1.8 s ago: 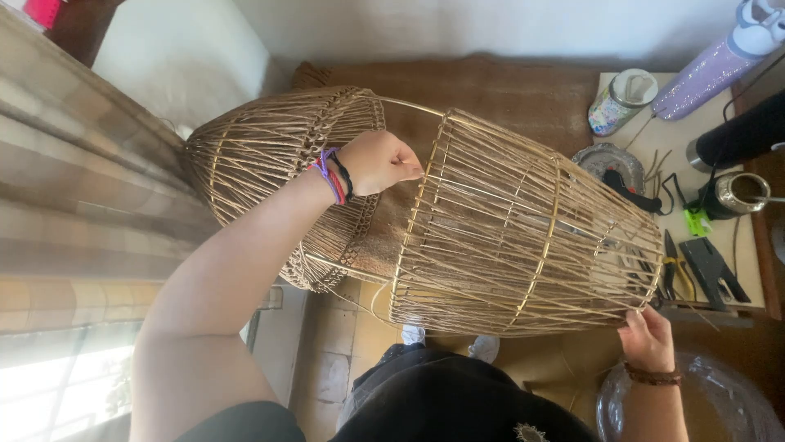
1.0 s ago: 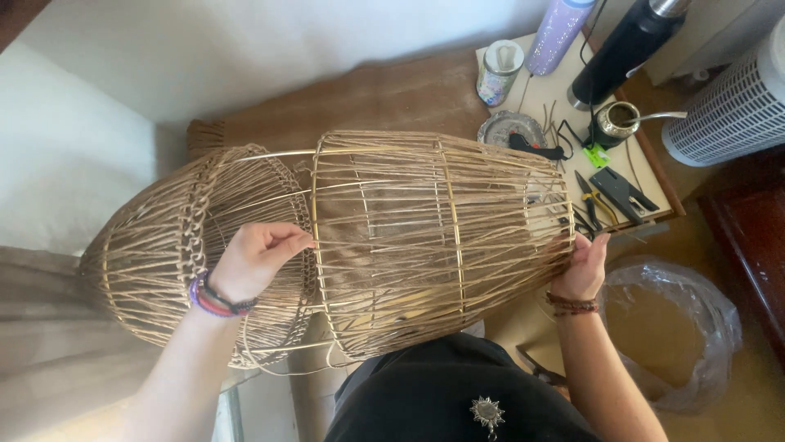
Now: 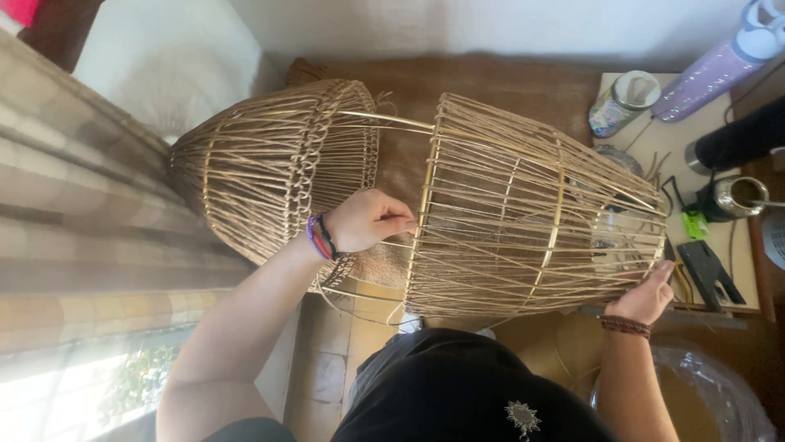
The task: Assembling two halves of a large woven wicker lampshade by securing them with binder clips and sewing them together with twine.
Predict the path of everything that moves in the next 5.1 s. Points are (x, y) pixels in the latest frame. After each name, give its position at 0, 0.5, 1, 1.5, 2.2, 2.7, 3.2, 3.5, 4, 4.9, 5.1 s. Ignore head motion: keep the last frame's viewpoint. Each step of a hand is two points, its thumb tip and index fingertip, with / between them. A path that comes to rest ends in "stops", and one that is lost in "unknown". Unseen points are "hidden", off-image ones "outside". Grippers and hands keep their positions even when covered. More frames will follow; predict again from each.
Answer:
large woven wicker lampshade: (423, 203) (402, 198) (416, 196) (423, 187) (402, 182) (399, 177) (401, 184) (412, 180) (375, 187) (366, 184) (374, 185)
black binder clip: hidden hidden hidden hidden hidden hidden hidden (688, 215) (402, 147) (373, 138) (373, 141)
left hand: (416, 223)/(416, 234) (403, 213)/(407, 220) (415, 206)/(413, 213) (420, 188)/(424, 196) (404, 199)/(416, 199) (398, 193)/(411, 193) (396, 199)/(414, 195) (417, 198)/(427, 193) (418, 193)/(422, 199) (384, 180)/(381, 179) (417, 183)/(419, 175)
right hand: (671, 266)/(655, 271) (628, 275)/(626, 274) (650, 271)/(630, 282) (656, 263)/(643, 284) (637, 268)/(626, 262) (619, 280)/(623, 275) (616, 259)/(619, 248) (693, 219)/(694, 221) (410, 142)/(405, 147) (376, 132)/(374, 130) (376, 134)/(376, 134)

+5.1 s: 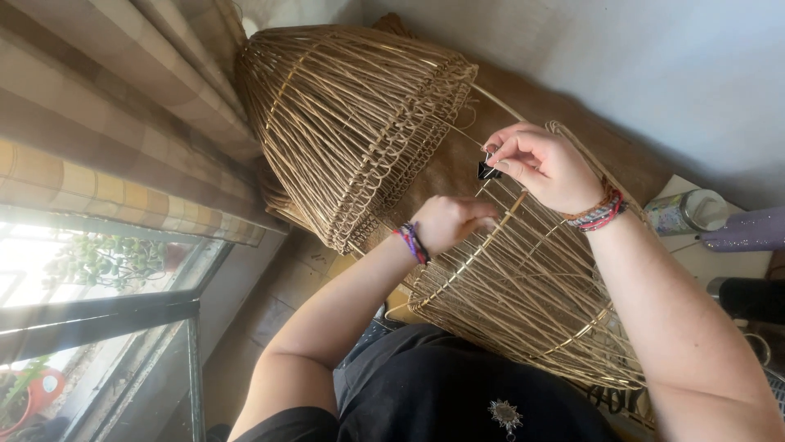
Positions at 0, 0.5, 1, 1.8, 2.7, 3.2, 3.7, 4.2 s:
large woven wicker lampshade: (451, 203) (453, 198) (453, 196) (453, 204) (467, 207) (474, 214) (482, 220) (481, 218)
black binder clip: (488, 168) (488, 171) (488, 170) (490, 236) (511, 265) (489, 257) stops
left hand: (499, 224)/(502, 215) (480, 215)/(484, 206) (478, 204)/(481, 196) (499, 252)/(502, 256) (448, 307)/(497, 258) (439, 297)/(455, 290) (419, 307)/(444, 282) (445, 317)/(454, 286)
right hand: (496, 163)/(495, 162) (496, 167)/(495, 163) (498, 166)/(496, 161) (477, 230)/(470, 207) (495, 262)/(498, 236) (530, 243)/(525, 214) (619, 399)/(641, 388) (559, 351)/(577, 348)

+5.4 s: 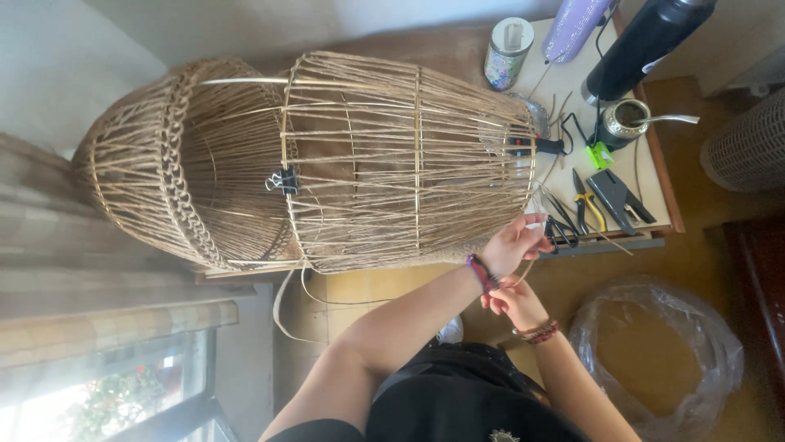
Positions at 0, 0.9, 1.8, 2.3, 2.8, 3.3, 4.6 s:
long tan twine strand: (525, 273) (549, 287) (481, 323) (460, 321) (417, 321) (406, 305) (436, 305)
left hand: (537, 229)/(542, 218) (479, 286)/(482, 259) (223, 292)/(222, 289) (261, 238)/(255, 216) (357, 305)/(363, 306) (368, 279)/(382, 288) (295, 272)/(290, 276)
right hand: (486, 289)/(492, 289) (588, 175)/(584, 189) (553, 212)/(554, 220) (544, 239)/(528, 240) (482, 279)/(483, 266) (438, 304)/(432, 294) (433, 196)/(410, 180)

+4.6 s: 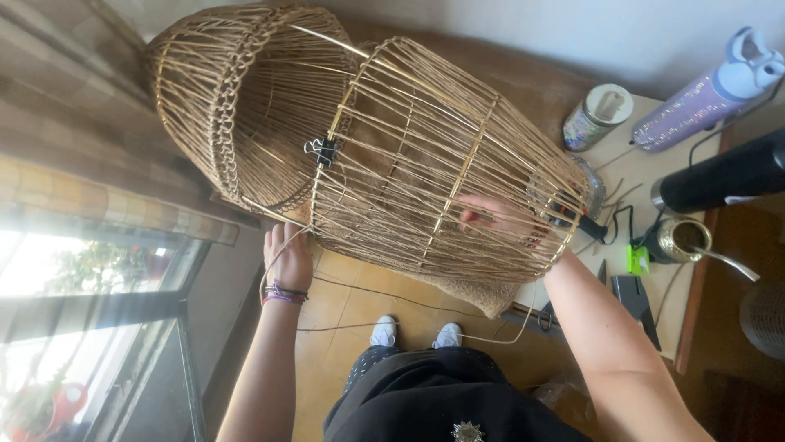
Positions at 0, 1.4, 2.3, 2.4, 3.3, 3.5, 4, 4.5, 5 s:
long tan twine strand: (417, 325) (502, 377) (345, 336) (356, 335) (338, 354) (354, 328) (348, 349) (348, 342) (467, 346)
left hand: (303, 234)/(298, 235) (375, 294)/(372, 294) (299, 303)/(302, 313) (306, 300)/(301, 312) (323, 356)/(334, 351) (281, 301)/(292, 296) (310, 349)/(332, 309) (326, 365)/(357, 325) (427, 358)/(442, 340)
right hand: (463, 225)/(448, 199) (574, 292)/(563, 303) (390, 371)/(389, 375) (411, 372)/(409, 384) (343, 353)/(343, 357) (411, 369)/(408, 375) (375, 360)/(376, 363) (348, 351)/(350, 352) (512, 337)/(509, 331)

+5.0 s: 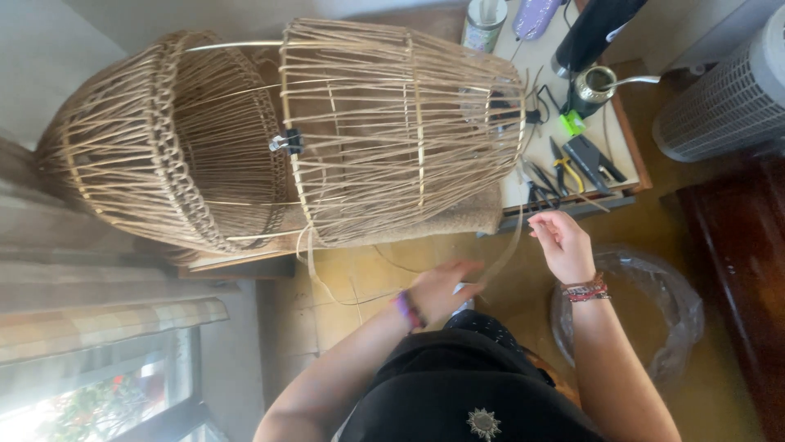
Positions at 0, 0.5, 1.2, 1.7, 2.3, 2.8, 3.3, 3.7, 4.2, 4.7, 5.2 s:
long tan twine strand: (505, 255) (554, 270) (574, 254) (571, 247) (561, 230) (564, 230) (584, 236) (561, 256) (563, 232) (583, 251) (596, 207)
left hand: (481, 284)/(482, 265) (585, 248)/(582, 258) (570, 292)/(560, 290) (555, 246)/(556, 256) (554, 257)/(550, 246) (550, 272)/(541, 282) (551, 187)/(566, 212) (550, 225)/(548, 249) (542, 222)/(526, 251) (594, 217)/(601, 237) (526, 169)/(540, 160)
right hand: (536, 225)/(532, 221) (561, 192)/(548, 199) (606, 187)/(565, 205) (591, 204)/(560, 201) (576, 187)/(566, 194) (562, 203)/(539, 200) (612, 235)/(620, 254) (520, 193)/(513, 186) (585, 205)/(582, 216) (617, 233)/(590, 237) (646, 232)/(642, 251)

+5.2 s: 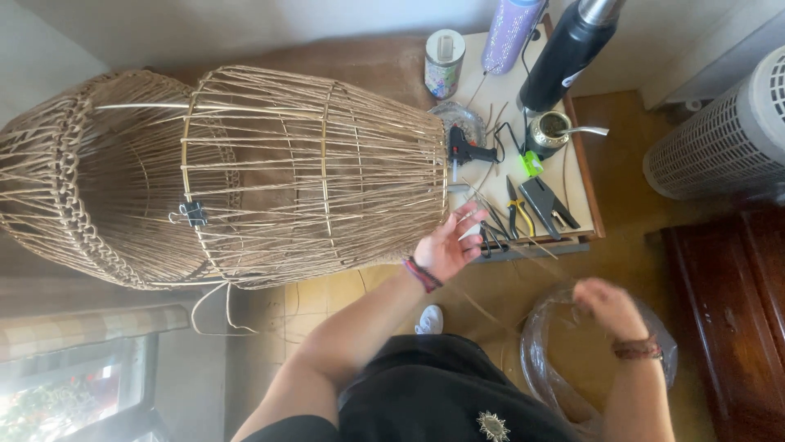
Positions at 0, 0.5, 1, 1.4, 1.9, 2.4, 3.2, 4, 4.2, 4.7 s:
long tan twine strand: (527, 258) (524, 242) (526, 244) (476, 339) (466, 341) (470, 329) (491, 280) (309, 286) (311, 325) (217, 303)
left hand: (455, 215)/(474, 205) (468, 209)/(473, 194) (508, 262)/(517, 245) (498, 314)/(488, 329) (490, 316)/(471, 328) (486, 316)/(478, 329) (480, 303)/(464, 317) (227, 257)/(233, 266) (157, 242)/(155, 228) (220, 201)/(230, 205)
right hand: (578, 287)/(574, 305) (564, 252)/(551, 260) (556, 233)/(552, 231) (479, 246)/(465, 243) (474, 254)/(460, 250) (484, 241)/(468, 241) (504, 249)/(480, 251) (382, 284)/(377, 273) (319, 289)/(319, 281) (197, 213)/(209, 196)

